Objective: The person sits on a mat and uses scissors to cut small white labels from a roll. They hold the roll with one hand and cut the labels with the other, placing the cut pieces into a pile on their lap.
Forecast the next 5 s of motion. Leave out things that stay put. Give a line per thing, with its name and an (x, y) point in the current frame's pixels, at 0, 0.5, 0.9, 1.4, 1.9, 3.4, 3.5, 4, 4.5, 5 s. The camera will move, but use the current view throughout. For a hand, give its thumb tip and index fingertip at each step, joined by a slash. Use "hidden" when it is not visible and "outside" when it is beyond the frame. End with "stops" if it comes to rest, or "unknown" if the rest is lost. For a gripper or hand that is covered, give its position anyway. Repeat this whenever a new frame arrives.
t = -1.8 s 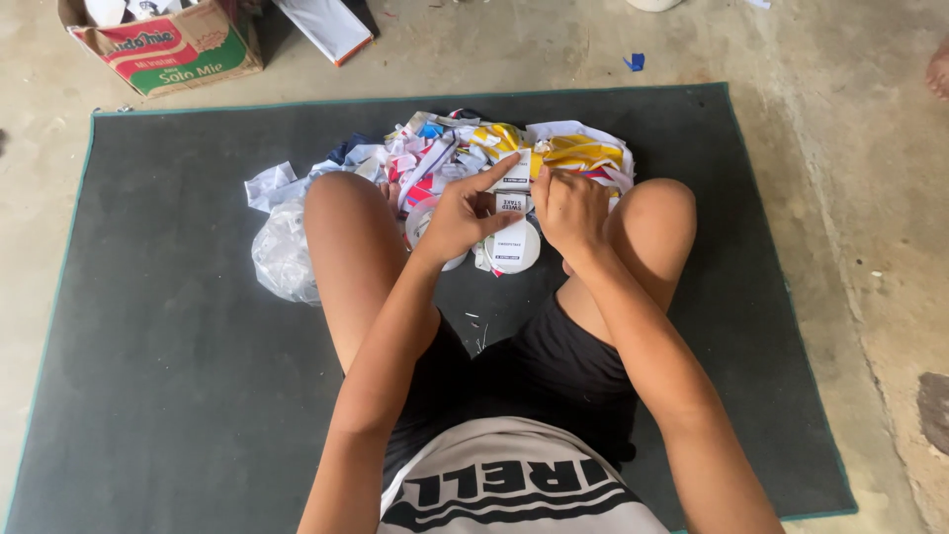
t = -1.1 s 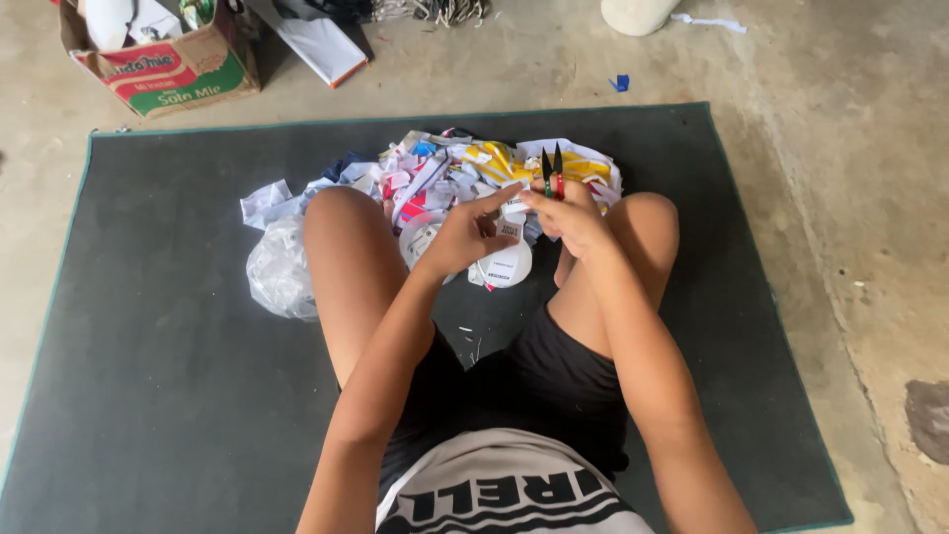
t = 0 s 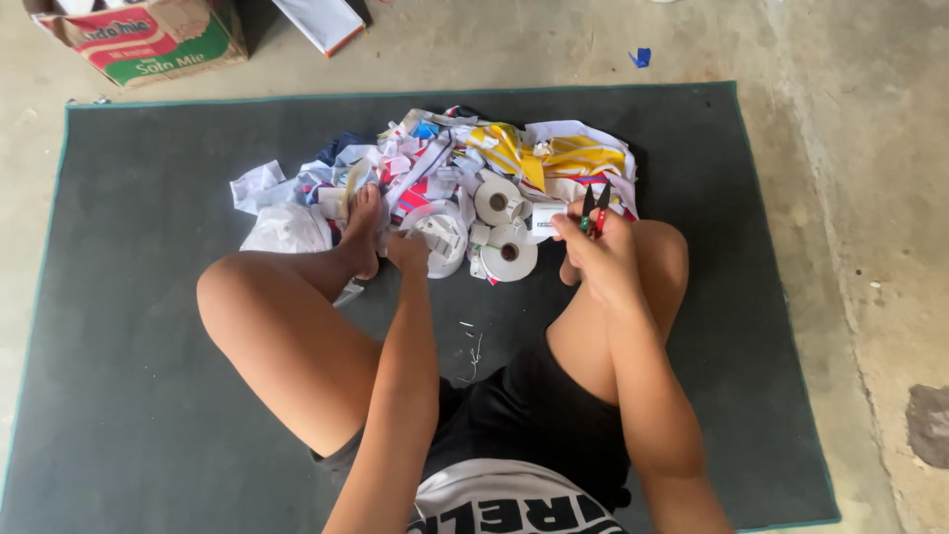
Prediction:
thread snips with red and green handles: (593, 212) (591, 214) (588, 198) (574, 182) (563, 181) (552, 183) (552, 179) (569, 176) (585, 178) (544, 202)
white printed label strip: (547, 220) (545, 224) (545, 211) (537, 199) (528, 198) (520, 202) (519, 199) (531, 192) (532, 199) (502, 207)
left hand: (414, 231)/(408, 232) (400, 222)/(417, 226) (513, 175)/(514, 186) (440, 167)/(448, 155) (432, 195)/(417, 161) (465, 199)/(442, 222) (458, 200)/(439, 215) (513, 209)/(506, 205) (497, 197)/(504, 171) (480, 191)/(494, 164)
right hand: (555, 219)/(561, 210) (555, 223)/(559, 218) (554, 205)/(563, 204) (546, 194)/(553, 192) (537, 191)/(545, 190) (527, 194)/(534, 195) (527, 195)/(533, 195) (537, 186)/(543, 188) (545, 185)/(549, 182) (516, 225)/(522, 222)

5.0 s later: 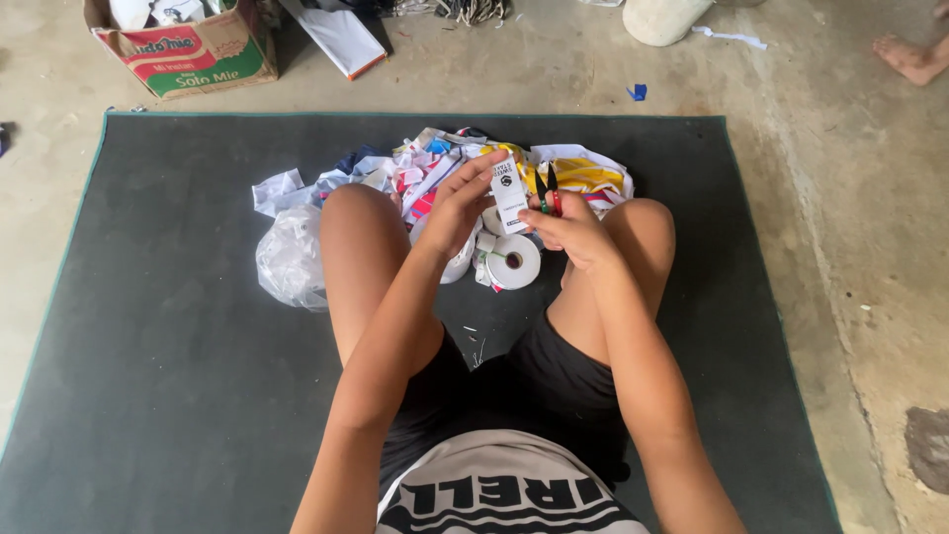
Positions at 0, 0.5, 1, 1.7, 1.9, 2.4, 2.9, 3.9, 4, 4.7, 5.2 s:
thread snips with red and green handles: (547, 193) (542, 199) (557, 190) (549, 203) (549, 202) (548, 198) (546, 205) (539, 209) stops
white printed label strip: (509, 194) (502, 196) (498, 195) (503, 212) (503, 214) (502, 214) (504, 215) (513, 221) stops
left hand: (490, 174)/(503, 153) (505, 191)/(494, 152) (498, 195)/(492, 147) (512, 213)/(513, 164) (511, 220)/(513, 174) (510, 218)/(513, 174) (510, 218)/(511, 167) (521, 231)/(526, 182) stops
right hand: (521, 213)/(526, 212) (519, 222)/(525, 220) (576, 167)/(540, 196) (571, 172)/(558, 218) (570, 172)/(558, 217) (568, 170)/(555, 217) (564, 178)/(561, 210) (554, 182)/(555, 217) stops

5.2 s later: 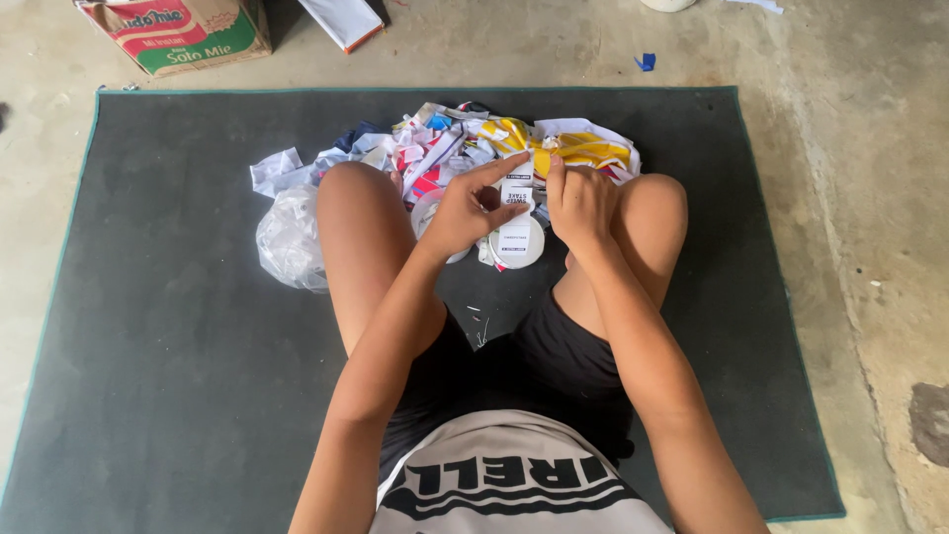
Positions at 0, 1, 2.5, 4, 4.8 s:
thread snips with red and green handles: (540, 185) (539, 186) (536, 186) (553, 161) (594, 168)
white printed label strip: (516, 196) (517, 184) (519, 174) (510, 177) (551, 160)
cut white printed label: hidden (514, 223) (517, 220) (506, 221) (428, 226)
left hand: (525, 210)/(528, 155) (525, 210)/(526, 156) (523, 210)/(524, 159) (512, 209)/(517, 159) (428, 227)/(421, 217)
right hand: (555, 158)/(560, 192) (553, 159)/(560, 191) (550, 158)/(556, 191) (527, 172)/(545, 186) (569, 168)/(571, 176)

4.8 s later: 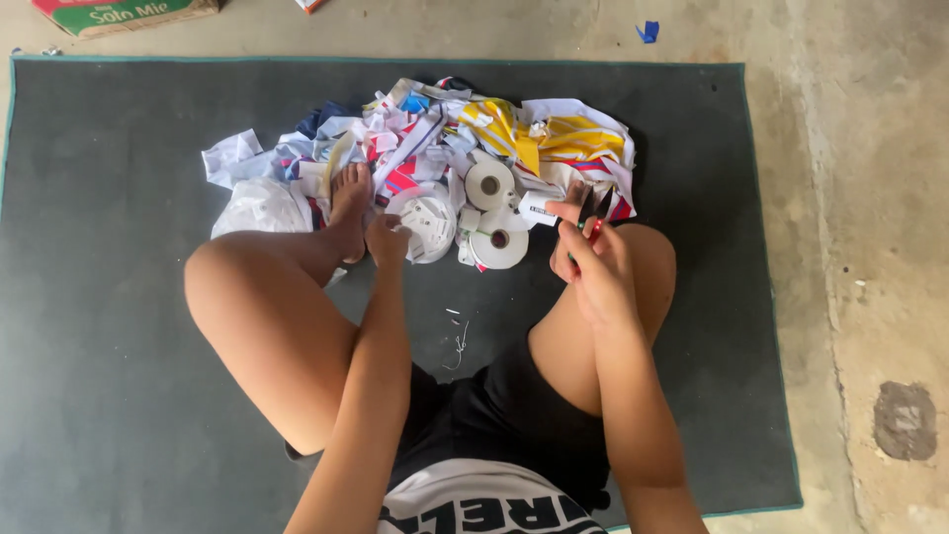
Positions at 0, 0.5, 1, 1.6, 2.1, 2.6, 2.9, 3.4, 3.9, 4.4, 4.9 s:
thread snips with red and green handles: (589, 223) (577, 220) (563, 208) (565, 224) (567, 238) (569, 233) (560, 238) (557, 237) (559, 262) (563, 261) (544, 275)
white printed label strip: (540, 209) (532, 205) (519, 207) (527, 204) (520, 227) (504, 229) (498, 239) (497, 246) (487, 256) (494, 253) (479, 251)
left hand: (407, 228)/(398, 216) (410, 234)/(405, 215) (440, 220)/(433, 204) (503, 234)/(472, 174) (498, 247)/(467, 189) (493, 255)/(487, 206) (491, 262)/(492, 226) (492, 265)/(494, 236) (480, 260)/(476, 229) (491, 269)/(479, 228) (486, 272)/(465, 218)
right hand: (561, 220)/(562, 231) (552, 217)/(568, 238) (535, 215)/(553, 242) (513, 230)/(536, 190) (521, 224)/(526, 216) (528, 228)/(519, 231) (516, 236)/(511, 245) (512, 238)/(508, 246) (512, 263)/(503, 265) (515, 266)/(505, 265) (496, 291)/(489, 288)

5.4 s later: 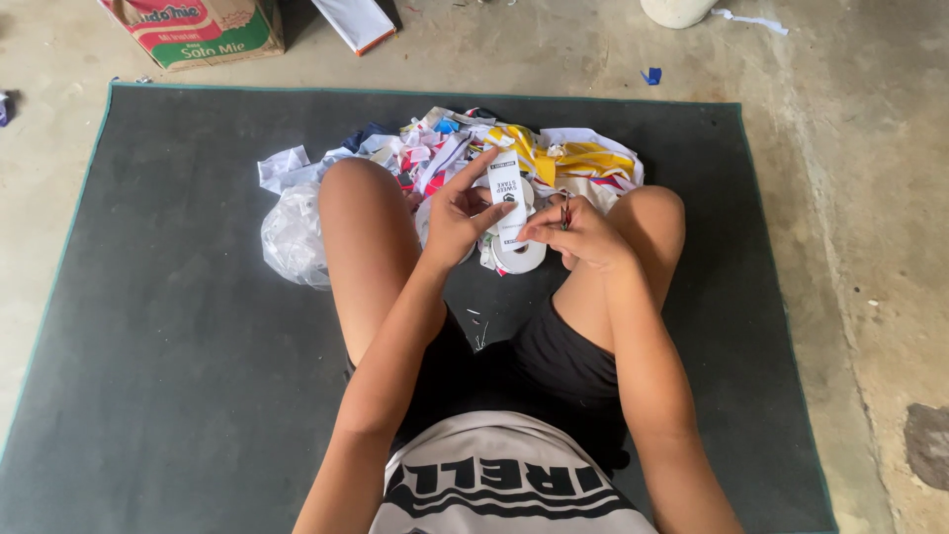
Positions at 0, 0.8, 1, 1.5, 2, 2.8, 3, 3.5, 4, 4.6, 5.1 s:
thread snips with red and green handles: (565, 215) (565, 185) (546, 196) (550, 196) (549, 198) stops
white printed label strip: (507, 196) (513, 209) (511, 200) (518, 204) (522, 205) (523, 206) (523, 205) (524, 203) (525, 200) (527, 190) (528, 187)
left hand: (510, 207)/(490, 150) (518, 209)/(508, 164) (518, 207)/(508, 155) (519, 217)/(521, 170) (523, 220)/(529, 174) stops
right hand: (529, 236)/(523, 234) (573, 151)/(563, 202) (561, 171)/(565, 207) (569, 173)/(567, 208) (569, 179)/(568, 214) stops

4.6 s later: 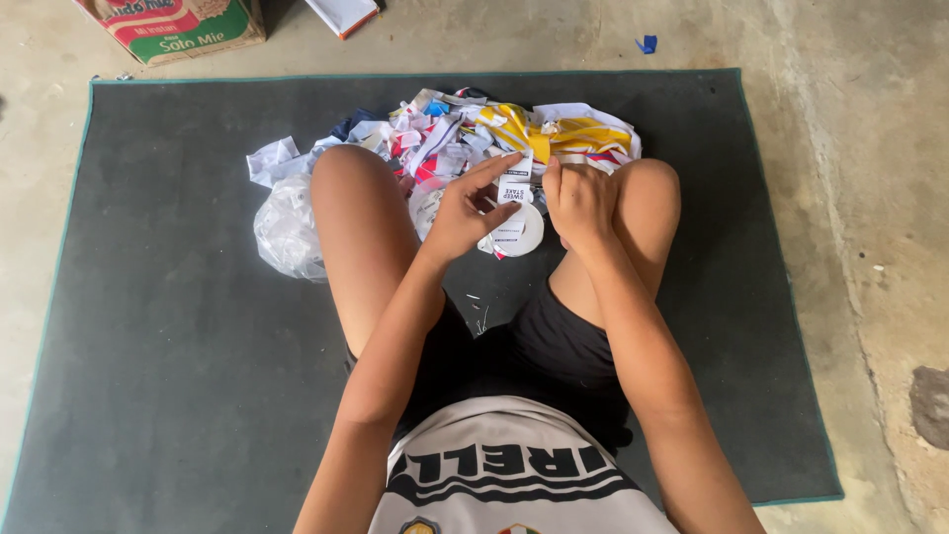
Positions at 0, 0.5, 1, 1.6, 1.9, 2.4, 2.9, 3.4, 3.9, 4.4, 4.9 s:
thread snips with red and green handles: (535, 181) (534, 182) (534, 182) (535, 183) (534, 184) (544, 180) (582, 159) (578, 161) (586, 152) (596, 149) (594, 144)
white printed label strip: (516, 172) (516, 169) (518, 169) (519, 170) (518, 170) (516, 168) (517, 168) (526, 176) (533, 180) (541, 173) (540, 168)
cut white printed label: (512, 212) (511, 211) (510, 213) (511, 214) (510, 214) (510, 215) (511, 218) (501, 225) (487, 166) (430, 210) hidden
left hand: (516, 206)/(518, 155) (517, 206)/(517, 156) (517, 206)/(517, 157) (517, 207)/(518, 158) (517, 208)/(516, 158) (517, 209)/(517, 155) (518, 212)/(518, 158) (509, 214)/(513, 162) (487, 176)/(488, 153) (435, 204)/(429, 200) (426, 213)/(417, 210)
right hand: (554, 158)/(559, 194) (553, 159)/(559, 192) (552, 162)/(558, 192) (552, 160)/(558, 193) (551, 160)/(558, 193) (564, 154)/(561, 198) (547, 172)/(547, 171) (546, 175)/(538, 172) (552, 163)/(543, 164) (559, 156)/(550, 158) (557, 152)/(548, 153)

